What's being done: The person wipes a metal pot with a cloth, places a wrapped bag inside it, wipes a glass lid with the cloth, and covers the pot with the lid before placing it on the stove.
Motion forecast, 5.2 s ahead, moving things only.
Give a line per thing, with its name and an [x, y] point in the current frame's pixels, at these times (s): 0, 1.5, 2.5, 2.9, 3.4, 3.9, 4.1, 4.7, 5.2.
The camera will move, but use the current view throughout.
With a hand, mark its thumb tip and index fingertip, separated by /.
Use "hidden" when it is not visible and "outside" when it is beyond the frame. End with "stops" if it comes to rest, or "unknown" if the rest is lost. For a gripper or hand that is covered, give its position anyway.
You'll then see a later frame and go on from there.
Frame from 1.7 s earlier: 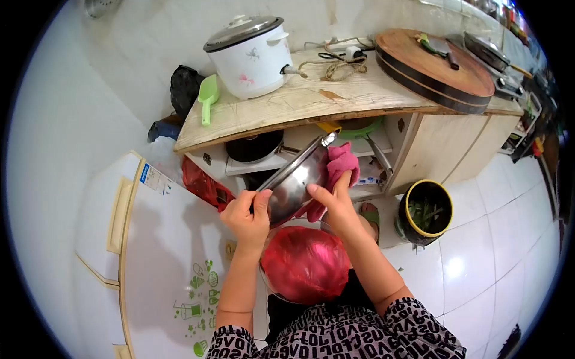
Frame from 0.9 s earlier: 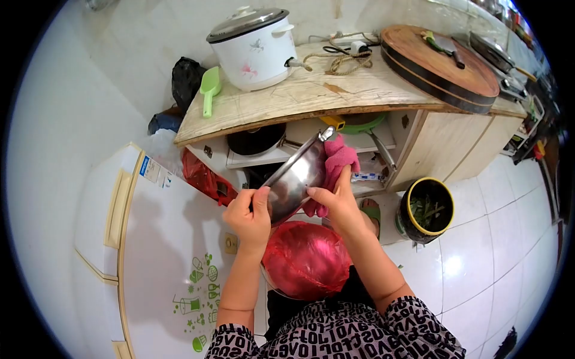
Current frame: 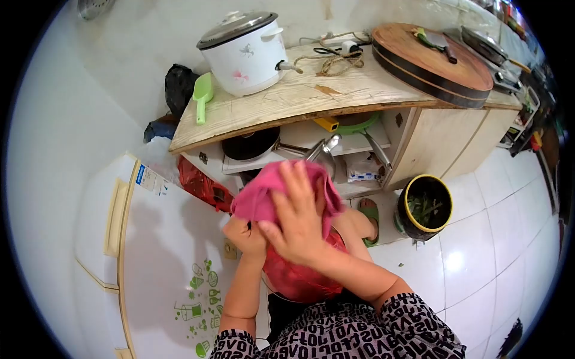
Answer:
stainless steel pot: [316, 158] [287, 194] [255, 205] [250, 204] [267, 183] [289, 183] [299, 193] [315, 201] [305, 201]
pink cloth: [274, 190] [334, 180] [324, 171] [327, 183] [351, 181] [304, 176] [295, 229] [284, 210] [310, 199]
left hand: [251, 203]/[257, 211] [240, 229]/[239, 236] [278, 259]/[251, 263] [262, 272]/[242, 265] [223, 224]/[231, 206] [255, 229]/[254, 201] [266, 238]/[260, 204] [275, 241]/[268, 205] [271, 244]/[263, 206]
right hand: [261, 225]/[274, 190] [335, 137]/[321, 142] [311, 155]/[303, 154] [310, 167]/[305, 161] [341, 170]/[340, 158] [304, 171]/[304, 156] [296, 247]/[291, 231] [292, 216]/[291, 209] [312, 202]/[317, 200]

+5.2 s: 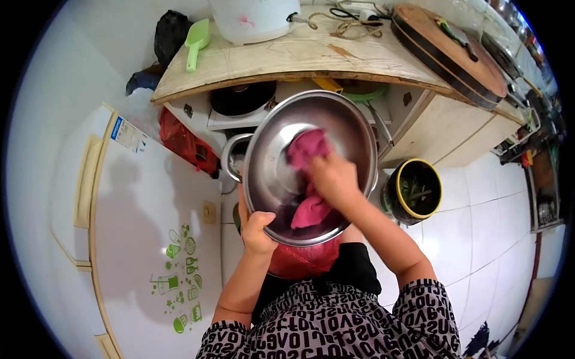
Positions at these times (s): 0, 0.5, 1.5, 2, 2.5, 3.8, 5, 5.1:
stainless steel pot: [308, 168] [319, 199] [327, 206] [329, 204] stops
pink cloth: [309, 166] [342, 219] [345, 230] [347, 228] [349, 227] [345, 228] stops
left hand: [265, 216]/[256, 169] [284, 228]/[280, 191] [299, 231]/[292, 192] [301, 230]/[295, 191] [307, 228]/[297, 189] [308, 227]/[297, 188] stops
right hand: [311, 170]/[316, 168] [323, 190]/[327, 181] [330, 204]/[332, 201] [335, 200]/[337, 195] [335, 198]/[338, 194] [331, 201]/[334, 197] [333, 216]/[338, 209] [332, 216]/[337, 209]

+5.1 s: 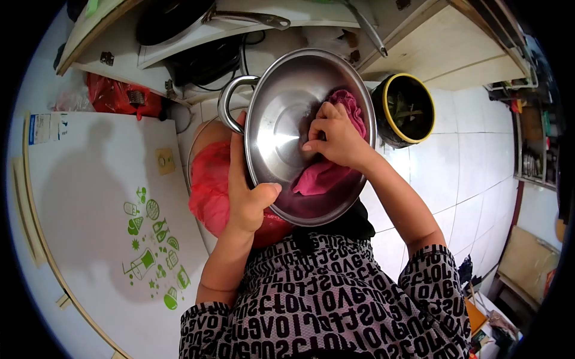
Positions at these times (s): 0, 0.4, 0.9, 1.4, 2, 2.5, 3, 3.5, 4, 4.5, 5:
stainless steel pot: [306, 137] [307, 137] [312, 137] [311, 137] [311, 137] [310, 137] [316, 138] [314, 129] [326, 130] [323, 123] [324, 124]
pink cloth: [329, 171] [327, 171] [330, 170] [330, 170] [329, 172] [325, 173] [333, 148] [322, 100] [303, 110] [295, 142] [349, 110]
left hand: [275, 184]/[251, 120] [274, 183]/[250, 122] [275, 184]/[255, 122] [276, 183]/[254, 122] [276, 185]/[253, 120] [276, 183]/[251, 118] [283, 182]/[256, 115] [281, 179]/[250, 114] [286, 178]/[263, 114] [284, 181]/[257, 113] [291, 175]/[267, 113]
right hand: [308, 151]/[314, 140] [308, 151]/[316, 141] [311, 152]/[318, 144] [310, 150]/[317, 144] [312, 150]/[317, 144] [303, 151]/[311, 143] [338, 156]/[345, 126] [335, 109]/[334, 96] [315, 112]/[314, 93] [313, 149]/[312, 140] [319, 146]/[325, 133]

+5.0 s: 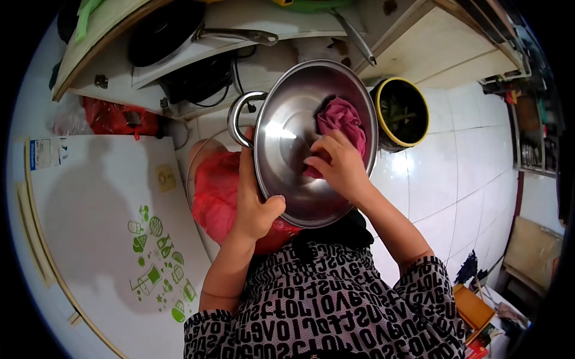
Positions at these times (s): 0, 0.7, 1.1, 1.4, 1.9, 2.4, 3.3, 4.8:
pink cloth: [340, 124] [336, 125] [333, 122] [338, 123] [337, 124] [336, 121] [338, 122] [326, 114]
right hand: [312, 161]/[317, 149] [311, 156]/[321, 153] [305, 150]/[317, 149] [314, 157]/[324, 155] [311, 158]/[321, 154] [304, 152]/[315, 149] [311, 154]/[320, 153] [335, 136]/[334, 119]

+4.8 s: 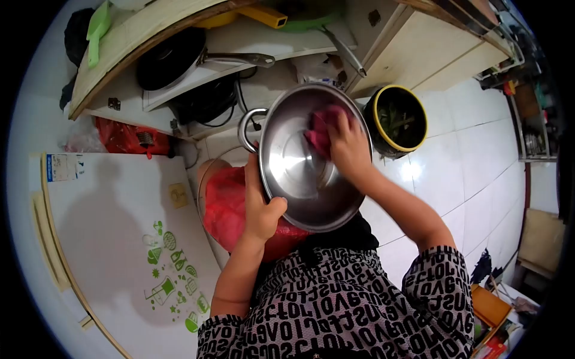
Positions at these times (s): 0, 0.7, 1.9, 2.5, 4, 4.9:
stainless steel pot: [314, 158] [320, 162] [332, 161] [341, 174] [344, 178] [338, 158]
pink cloth: [323, 127] [329, 161] [339, 102] [370, 162] [372, 111] [304, 119]
left hand: [282, 201]/[261, 149] [288, 196]/[267, 145] [296, 200]/[282, 139] [304, 206]/[294, 148] [294, 203]/[288, 154] [300, 191]/[276, 144]
right hand: [333, 147]/[331, 131] [336, 165]/[335, 155] [343, 97]/[349, 82] [381, 147]/[386, 142] [391, 78]/[389, 75] [295, 119]/[301, 111]

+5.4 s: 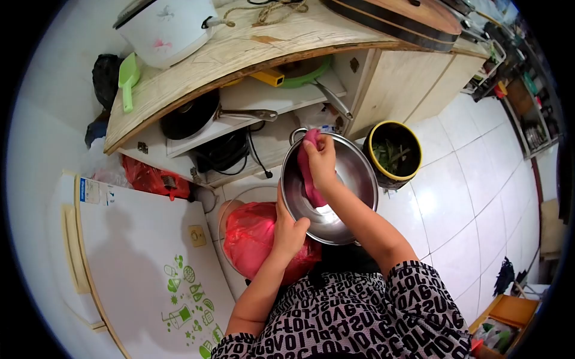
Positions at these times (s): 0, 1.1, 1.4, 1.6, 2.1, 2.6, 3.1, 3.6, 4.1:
stainless steel pot: [331, 189] [334, 193] [334, 197] [336, 197] [336, 192] [338, 201] stops
pink cloth: [308, 166] [299, 164] [348, 176] [362, 197] [322, 144] [367, 208] [313, 218] [359, 216] [330, 198]
left hand: [304, 219]/[282, 182] [305, 220]/[286, 181] [308, 221]/[289, 183] [311, 221]/[294, 182] [310, 216]/[290, 179] [312, 221]/[298, 181] [309, 222]/[294, 185] stops
right hand: [305, 142]/[312, 138] [299, 167]/[301, 157] [355, 161]/[354, 154] [372, 182]/[373, 177] [320, 152]/[323, 145] [378, 195]/[382, 193] [313, 215]/[309, 202] [369, 211]/[369, 210] [341, 175]/[342, 170]

